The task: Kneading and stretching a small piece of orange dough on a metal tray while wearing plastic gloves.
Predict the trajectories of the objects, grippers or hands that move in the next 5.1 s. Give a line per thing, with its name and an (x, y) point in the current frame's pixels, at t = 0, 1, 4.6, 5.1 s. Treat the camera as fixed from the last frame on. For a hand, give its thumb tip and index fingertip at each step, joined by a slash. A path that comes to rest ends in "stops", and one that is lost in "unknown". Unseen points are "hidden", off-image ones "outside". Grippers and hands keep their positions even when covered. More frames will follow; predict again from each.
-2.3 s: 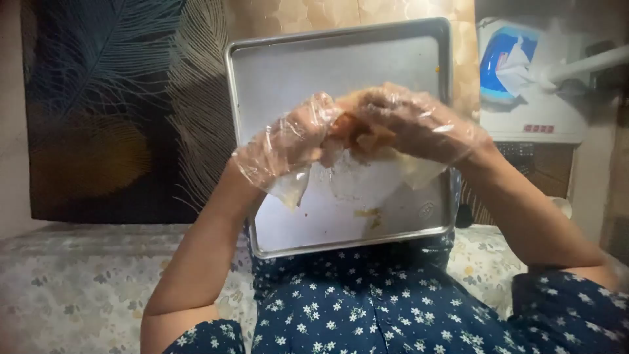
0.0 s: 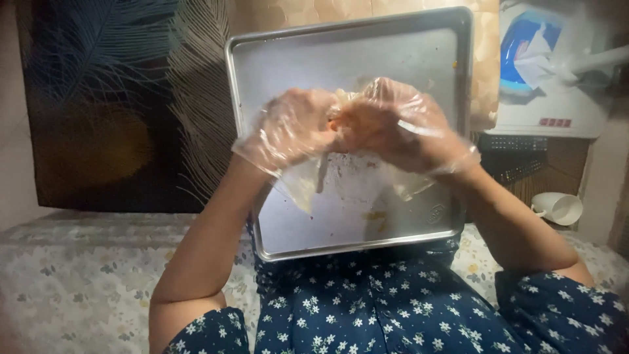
orange dough: (344, 124) (347, 127) (351, 132) (356, 135)
left hand: (351, 129)/(332, 128) (319, 104)/(306, 130) (335, 121)/(340, 126) (313, 117)/(328, 103)
right hand: (354, 134)/(351, 114) (370, 132)/(356, 117) (350, 129)/(368, 120) (384, 135)/(370, 89)

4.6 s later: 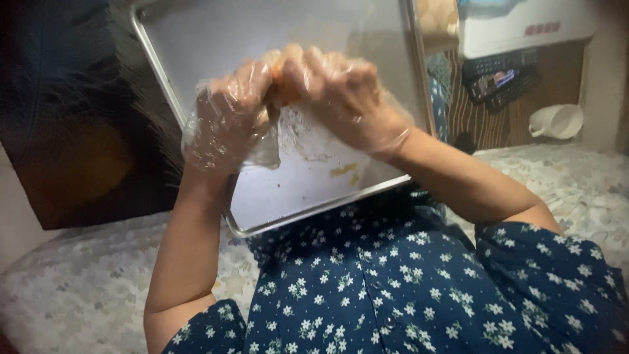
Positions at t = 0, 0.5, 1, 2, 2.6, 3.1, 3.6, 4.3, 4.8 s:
orange dough: (283, 81) (285, 82) (285, 76) (286, 76) (283, 92) (291, 89) (280, 94) (288, 93) (281, 94)
left hand: (265, 73)/(266, 76) (228, 71)/(245, 52) (274, 75)/(276, 75) (288, 87)/(274, 81) (278, 112)/(268, 93) (278, 107)/(274, 92) (191, 136)/(196, 127) (249, 87)/(283, 70) (269, 109)/(281, 104)
right hand: (281, 77)/(295, 61) (315, 75)/(285, 22) (306, 79)/(295, 80) (305, 31)/(306, 31) (318, 103)/(288, 52) (325, 95)/(312, 78) (350, 88)/(321, 31) (278, 74)/(274, 90) (336, 140)/(298, 30)

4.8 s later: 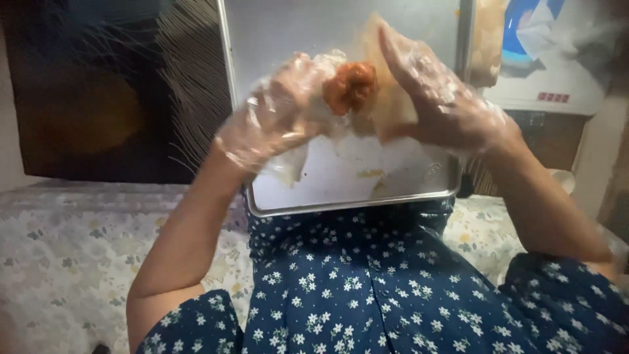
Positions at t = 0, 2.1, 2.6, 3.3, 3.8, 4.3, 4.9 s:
orange dough: (351, 88) (341, 72) (353, 137) (365, 95) (346, 67) (372, 116) (347, 103)
left hand: (338, 98)/(346, 98) (253, 76)/(259, 45) (246, 70)/(256, 54) (264, 76)/(277, 62) (246, 67)/(270, 47) (237, 64)/(268, 59) (339, 113)/(342, 83)
right hand: (381, 144)/(384, 37) (379, 59)/(340, 44) (351, 135)/(337, 134) (370, 112)/(371, 50) (344, 67)/(336, 49) (362, 127)/(353, 124) (354, 129)/(347, 110)

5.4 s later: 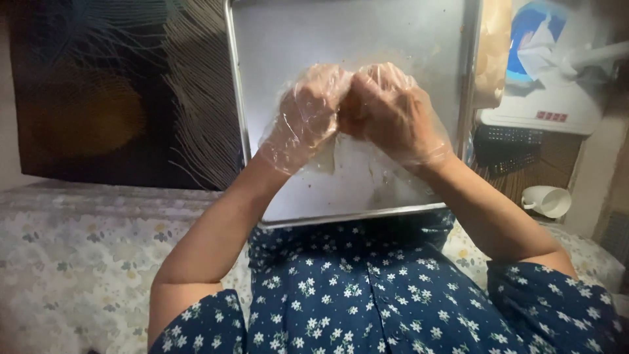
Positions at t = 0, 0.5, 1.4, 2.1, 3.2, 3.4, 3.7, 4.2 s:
left hand: (330, 93)/(333, 101) (307, 127)/(332, 97) (307, 144)/(292, 73) (368, 141)/(387, 99) (404, 147)/(384, 146) (434, 160)/(432, 133) (368, 137)/(397, 53) (548, 190)/(572, 159)
right hand: (350, 112)/(357, 104) (375, 132)/(371, 75) (415, 99)/(401, 57) (504, 72)/(438, 7) (518, 113)/(538, 46) (536, 83)/(525, 41) (527, 80)/(474, 4) (464, 61)/(460, 16)

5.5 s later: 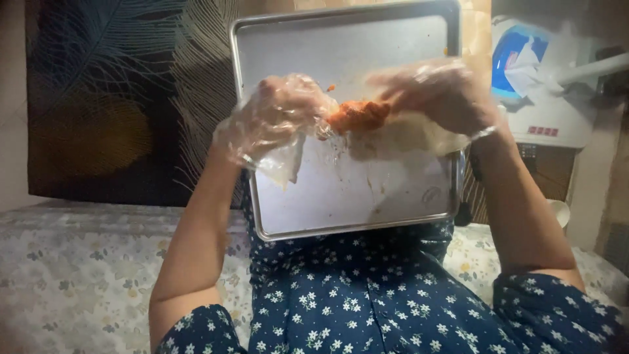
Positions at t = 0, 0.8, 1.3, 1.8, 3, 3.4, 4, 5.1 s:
orange dough: (357, 116) (357, 108) (352, 113) (354, 116) (353, 121) (353, 121) (365, 137) (362, 142)
metal tray: (350, 123) (350, 123) (350, 123) (350, 123) (349, 120) (369, 132) (366, 136) (366, 136)
left hand: (269, 90)/(302, 92) (319, 117)/(331, 101) (343, 115)/(337, 115) (354, 127)/(342, 116) (243, 37)/(253, 24) (253, 22)/(267, 28) (349, 140)/(355, 129) (336, 134)/(364, 119)
right hand: (397, 97)/(380, 83) (393, 113)/(377, 82) (360, 129)/(361, 114) (363, 116)/(356, 131) (499, 33)/(511, 44) (502, 29)/(521, 64) (395, 134)/(364, 133) (398, 137)/(370, 133)

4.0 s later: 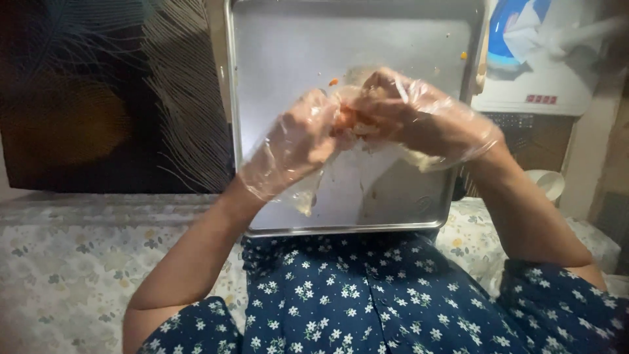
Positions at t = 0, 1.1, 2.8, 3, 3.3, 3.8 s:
left hand: (334, 123)/(339, 111) (319, 118)/(348, 100) (324, 133)/(322, 122) (257, 120)/(268, 117) (318, 113)/(329, 101) (335, 122)/(339, 119)
right hand: (384, 116)/(350, 116) (387, 118)/(355, 116) (353, 133)/(356, 101) (401, 115)/(383, 91) (376, 109)/(361, 105) (366, 107)/(366, 107)

